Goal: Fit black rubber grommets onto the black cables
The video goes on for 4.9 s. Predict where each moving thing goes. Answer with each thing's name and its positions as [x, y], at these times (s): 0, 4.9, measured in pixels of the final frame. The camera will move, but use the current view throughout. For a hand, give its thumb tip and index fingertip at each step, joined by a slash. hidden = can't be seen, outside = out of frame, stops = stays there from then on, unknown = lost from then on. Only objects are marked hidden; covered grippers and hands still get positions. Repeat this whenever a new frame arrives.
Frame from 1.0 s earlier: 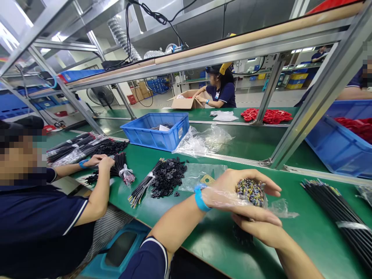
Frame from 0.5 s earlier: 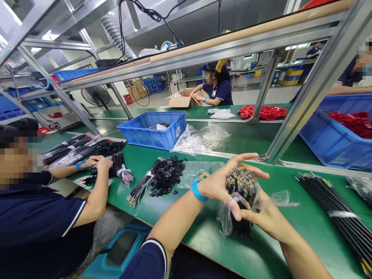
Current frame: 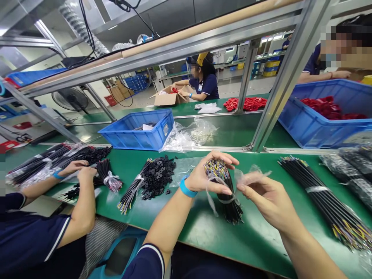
bundle of black cables: [224, 190] [235, 195]
clear plastic wrap strip: [232, 183] [320, 251]
left hand: [229, 203]/[226, 163] [249, 214]/[249, 158]
right hand: [236, 185]/[238, 186] [339, 244]/[334, 254]

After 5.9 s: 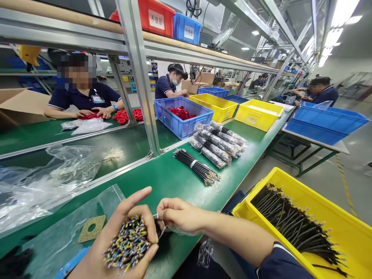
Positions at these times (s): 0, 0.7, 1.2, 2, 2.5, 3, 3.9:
bundle of black cables: [133, 243] [104, 236] [95, 241] [105, 239] [97, 244] [88, 249] [85, 253]
clear plastic wrap strip: [185, 231] [184, 252] [168, 266] hidden hidden [148, 271] [180, 248]
left hand: [155, 243]/[147, 187] [154, 231]/[138, 172] [152, 234]/[136, 172] [151, 244]/[146, 178] unknown
right hand: [153, 214]/[158, 218] [168, 214]/[164, 216] [159, 229]/[161, 236] unknown

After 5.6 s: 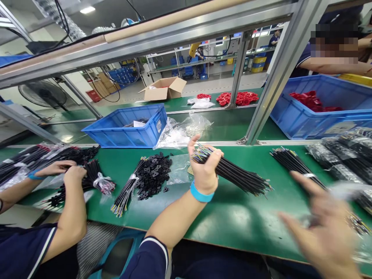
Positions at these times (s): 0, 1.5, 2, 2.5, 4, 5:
bundle of black cables: [232, 172] [232, 215] [232, 215] [232, 215] [245, 201] [246, 198]
clear plastic wrap strip: [344, 192] [249, 138] [187, 153] hidden hidden hidden
left hand: [222, 149]/[200, 136] [231, 167]/[233, 179] [169, 135]/[184, 149] [176, 130]/[182, 134] [223, 182]/[223, 143] [234, 217]/[228, 188]
right hand: [253, 200]/[273, 196] [246, 94]/[253, 115] [183, 158]/[183, 144] [173, 139]/[177, 142] [253, 220]/[249, 186] unknown

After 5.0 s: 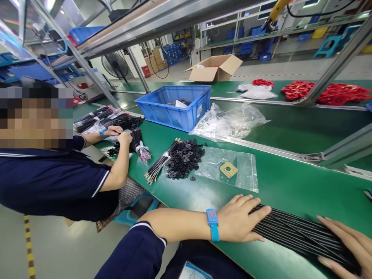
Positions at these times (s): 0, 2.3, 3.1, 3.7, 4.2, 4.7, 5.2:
bundle of black cables: [299, 235] [283, 225] stops
single black cable: hidden hidden [280, 192] [285, 194] [292, 192] [279, 199] [290, 195]
black rubber grommet: hidden hidden hidden hidden [239, 160] [235, 163] [241, 170]
left hand: [268, 243]/[268, 207] [201, 144]/[204, 142] [234, 195]/[230, 201] [225, 191]/[235, 192] [240, 166]/[240, 157] [233, 168]/[235, 161] [236, 172]/[243, 168]

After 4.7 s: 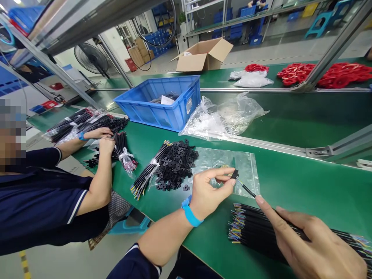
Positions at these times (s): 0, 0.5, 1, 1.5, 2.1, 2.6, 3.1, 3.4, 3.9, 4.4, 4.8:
single black cable: [296, 227] [316, 227] [318, 232] [335, 243] [336, 248] [317, 242] [309, 238] [308, 241] [297, 177] [303, 179] [303, 179]
black rubber grommet: [235, 174] [243, 184] [242, 182] [252, 193] [257, 206] [261, 214] [261, 216] [264, 213] [266, 167] [263, 163] [263, 163]
left hand: [233, 180]/[235, 171] [237, 186]/[245, 182] [238, 187]/[245, 184] [247, 197]/[253, 192] [262, 214]/[260, 202] [262, 220]/[265, 208] [265, 226]/[267, 212] [215, 172]/[216, 156] [195, 155]/[195, 150] [196, 156]/[198, 155] [201, 156]/[200, 152]
right hand: [281, 220]/[265, 201] [284, 211]/[282, 194] [284, 214]/[277, 200] [286, 216]/[282, 205] [284, 219]/[281, 212] [274, 221]/[267, 216] [273, 221]/[266, 218] [282, 226]/[275, 218] [273, 176]/[272, 170] [261, 209]/[262, 211] [260, 215]/[260, 215]

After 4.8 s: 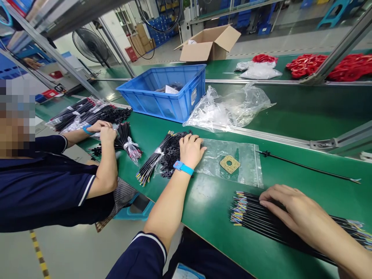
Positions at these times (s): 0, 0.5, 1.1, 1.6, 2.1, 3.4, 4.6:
single black cable: hidden [313, 199] [307, 199] [298, 207] [287, 198] [302, 194] [316, 215]
black rubber grommet: hidden hidden hidden hidden hidden [212, 140] [244, 174]
left hand: [205, 146]/[204, 142] [254, 186]/[251, 178] [255, 196]/[254, 178] [251, 192]/[251, 195] [249, 189]/[244, 185] [217, 144]/[216, 140] [254, 186]/[244, 172]
right hand: [262, 200]/[261, 201] [274, 187]/[271, 184] [277, 192]/[267, 188] [278, 202]/[266, 194] [270, 202]/[262, 190] [262, 178]/[249, 170] [284, 199]/[271, 186]

